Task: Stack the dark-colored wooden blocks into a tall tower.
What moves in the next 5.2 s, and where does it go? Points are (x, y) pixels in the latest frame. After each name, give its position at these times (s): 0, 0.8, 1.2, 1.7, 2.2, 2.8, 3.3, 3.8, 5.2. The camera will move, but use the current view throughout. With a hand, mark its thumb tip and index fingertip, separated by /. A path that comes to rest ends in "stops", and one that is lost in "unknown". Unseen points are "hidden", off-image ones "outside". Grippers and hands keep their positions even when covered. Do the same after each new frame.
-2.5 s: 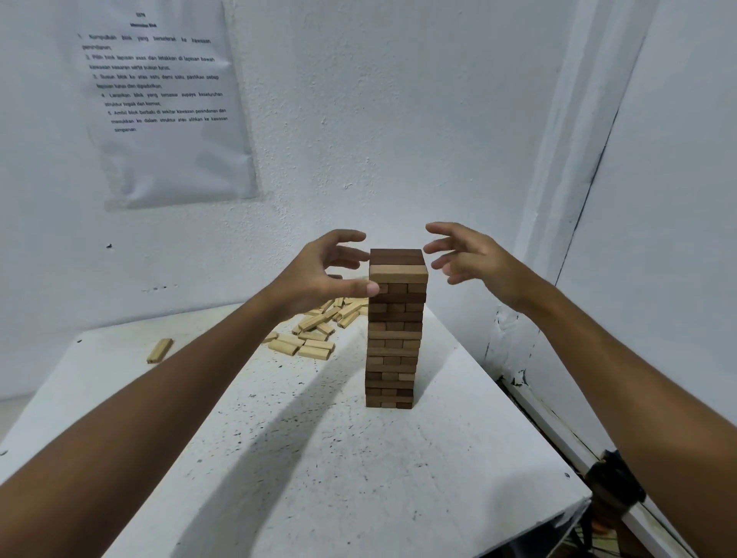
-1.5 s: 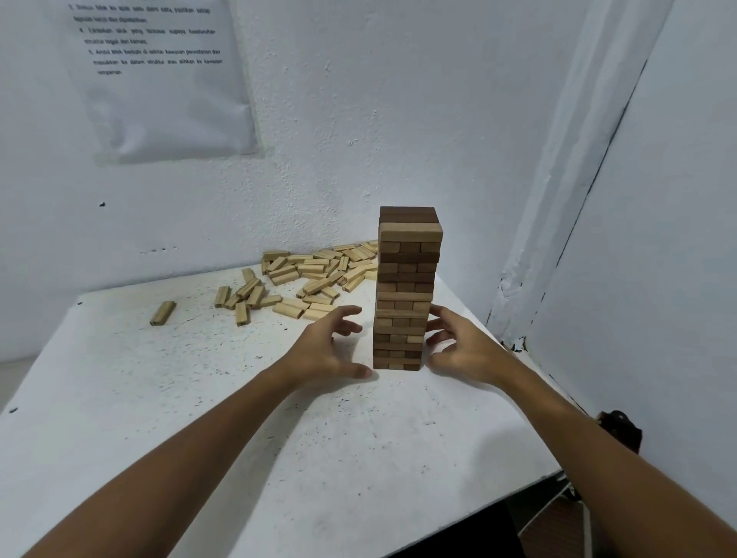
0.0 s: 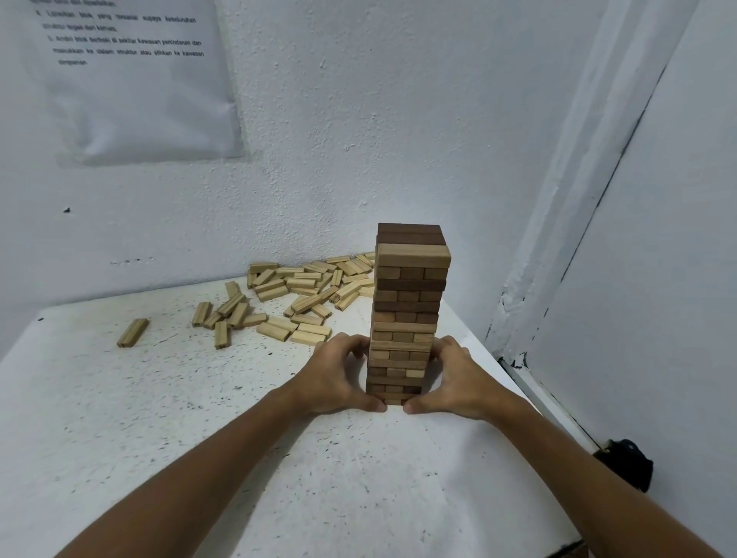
dark wooden block tower: (404, 316) (404, 316) (403, 316) (392, 318) (361, 321) (329, 325) (297, 330) (253, 336) (124, 351)
left hand: (388, 406)/(378, 344) (385, 404)/(374, 343) (383, 403)/(373, 344) (374, 407)/(361, 346) (348, 411)/(339, 351) (321, 414)/(310, 355) (294, 424)/(282, 361) (255, 431)/(247, 369) (143, 451)/(136, 390)
right hand: (400, 404)/(405, 351) (398, 403)/(406, 357) (395, 403)/(405, 353) (386, 407)/(393, 355) (361, 411)/(367, 358) (332, 418)/(337, 362) (305, 423)/(310, 363) (264, 431)/(273, 366) (165, 447)/(173, 381)

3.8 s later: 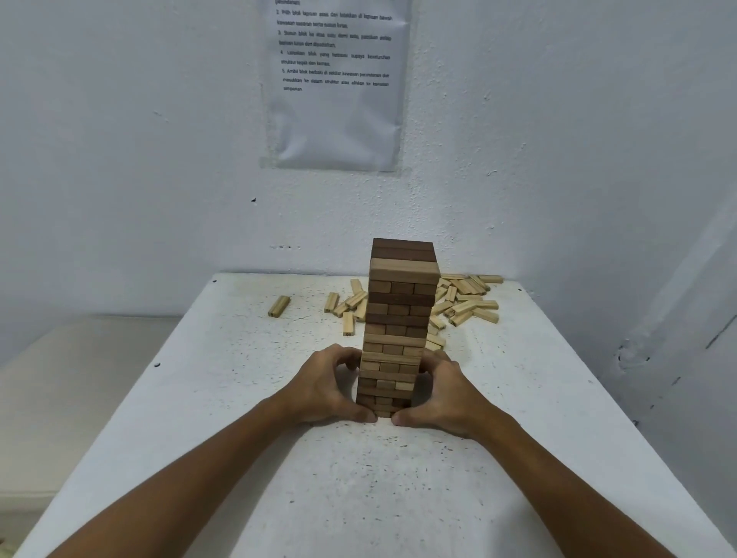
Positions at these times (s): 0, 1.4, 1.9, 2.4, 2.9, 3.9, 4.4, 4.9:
dark wooden block tower: (396, 330) (297, 320) (282, 319) (261, 319) (239, 319) (203, 323) (199, 325) (196, 324)
left hand: (378, 415)/(370, 359) (289, 406)/(284, 354) (277, 406)/(270, 354) (258, 408)/(253, 356) (240, 409)/(232, 356) (210, 414)/(200, 362) (207, 416)/(201, 363) (205, 410)/(204, 357)
right hand: (384, 418)/(392, 362) (303, 407)/(310, 354) (291, 408)/(296, 355) (273, 408)/(280, 355) (254, 407)/(262, 356) (226, 412)/(232, 360) (223, 413)/(230, 362) (213, 410)/(225, 346)

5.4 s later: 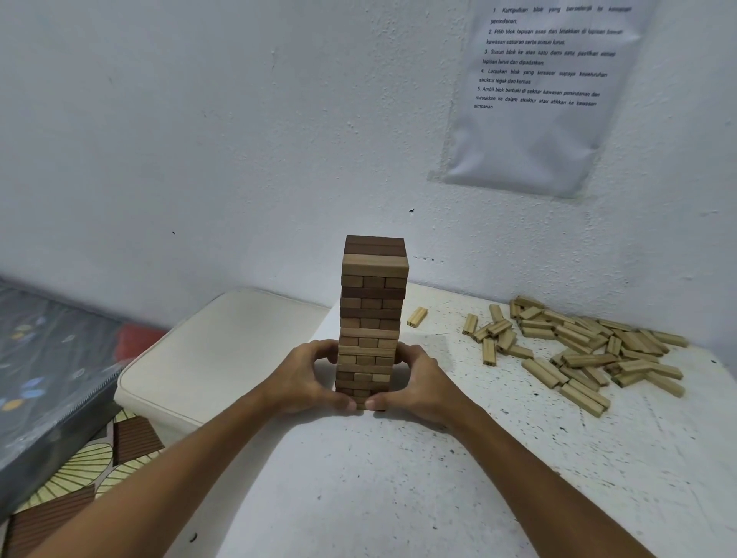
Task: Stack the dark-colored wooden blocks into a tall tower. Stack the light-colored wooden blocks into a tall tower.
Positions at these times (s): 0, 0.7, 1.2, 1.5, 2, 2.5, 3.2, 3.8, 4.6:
set of three light wooden blocks: (569, 388) (569, 388) (569, 388) (569, 388) (587, 393) (579, 408) (540, 501) (534, 497) (534, 509)
left hand: (356, 403)/(356, 354) (333, 479)/(316, 396) (491, 527)/(484, 470) (569, 474)/(558, 434) (600, 431)/(581, 393) (595, 439)/(585, 398) (546, 543)/(546, 497) (507, 502)/(506, 484) (537, 538)/(529, 452)
right hand: (364, 402)/(379, 348) (416, 441)/(429, 382) (542, 507)/(549, 437) (606, 480)/(608, 439) (600, 414)/(591, 378) (603, 435)/(580, 407) (544, 533)/(537, 501) (543, 521)/(534, 489) (538, 539)/(533, 465)

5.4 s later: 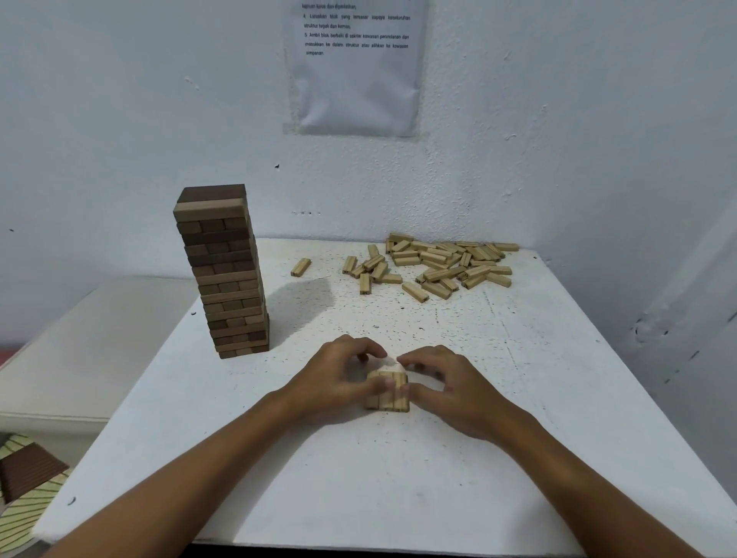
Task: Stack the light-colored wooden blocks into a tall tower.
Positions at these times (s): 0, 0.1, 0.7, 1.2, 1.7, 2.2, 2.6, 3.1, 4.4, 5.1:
set of three light wooden blocks: (431, 289) (431, 289) (428, 284) (425, 297) (417, 311) (462, 348) (491, 411) (491, 423) (518, 441) (520, 443)
left hand: (393, 380)/(389, 358) (396, 358)/(389, 344) (438, 312)/(427, 279) (421, 315)/(420, 296) (403, 316)/(410, 314) (441, 352)/(451, 352) (465, 414)/(462, 417) (488, 439)/(504, 395) (512, 384)/(503, 347) (486, 372)/(499, 348)
right hand: (400, 384)/(394, 356) (406, 369)/(401, 346) (432, 291)/(428, 262) (436, 314)/(427, 303) (434, 319)/(427, 310) (465, 352)/(469, 347) (488, 420)/(490, 406) (500, 451)/(495, 399) (602, 400)/(568, 367) (595, 393)/(581, 363)

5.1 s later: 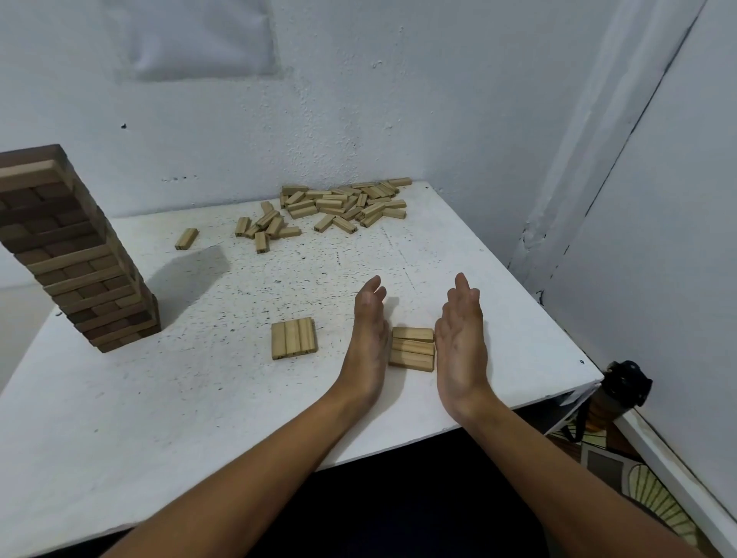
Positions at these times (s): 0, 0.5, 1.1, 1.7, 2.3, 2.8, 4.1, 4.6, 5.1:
set of three light wooden blocks: (412, 349) (415, 350) (412, 347) (410, 346) (295, 322) (287, 329) stops
left hand: (369, 292)/(386, 271) (410, 329)/(399, 277) (400, 362)/(406, 294) (402, 366)/(405, 305) (294, 344)/(284, 291) (283, 349)/(276, 299) (296, 358)/(282, 296) (257, 290)/(251, 271) (222, 292)/(240, 274)
right hand: (466, 289)/(458, 268) (429, 316)/(444, 273) (416, 371)/(429, 290) (415, 367)/(426, 288) (312, 339)/(303, 268) (305, 345)/(297, 274) (307, 357)/(294, 272) (304, 283)/(314, 251) (323, 271)/(329, 252)

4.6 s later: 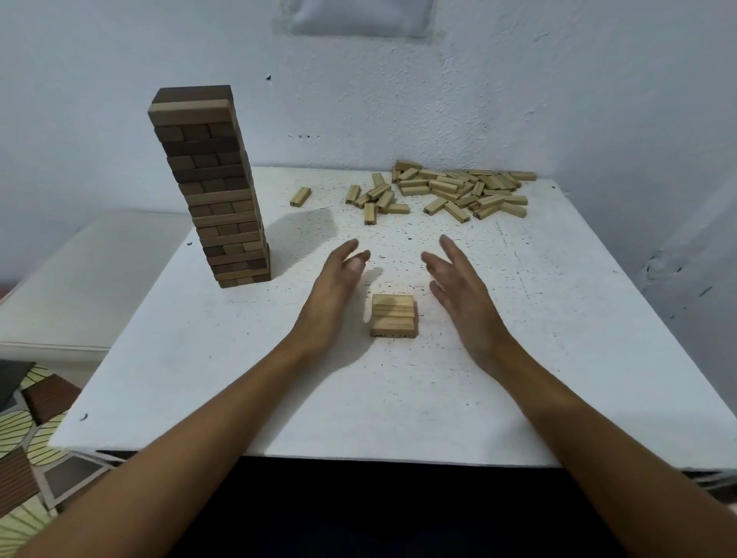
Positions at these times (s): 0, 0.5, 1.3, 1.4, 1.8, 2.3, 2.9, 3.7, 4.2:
left hand: (379, 264)/(369, 242) (342, 258)/(355, 243) (375, 290)/(375, 260) (372, 315)/(375, 276) (379, 341)/(377, 280) (380, 335)/(376, 281) (377, 335)/(376, 283) (354, 261)/(359, 247) (370, 261)/(368, 246)
right hand: (426, 268)/(434, 235) (445, 258)/(448, 239) (412, 277)/(425, 241) (417, 303)/(413, 260) (405, 342)/(409, 265) (406, 338)/(411, 264) (405, 339)/(410, 268) (444, 262)/(443, 244) (428, 266)/(436, 244)

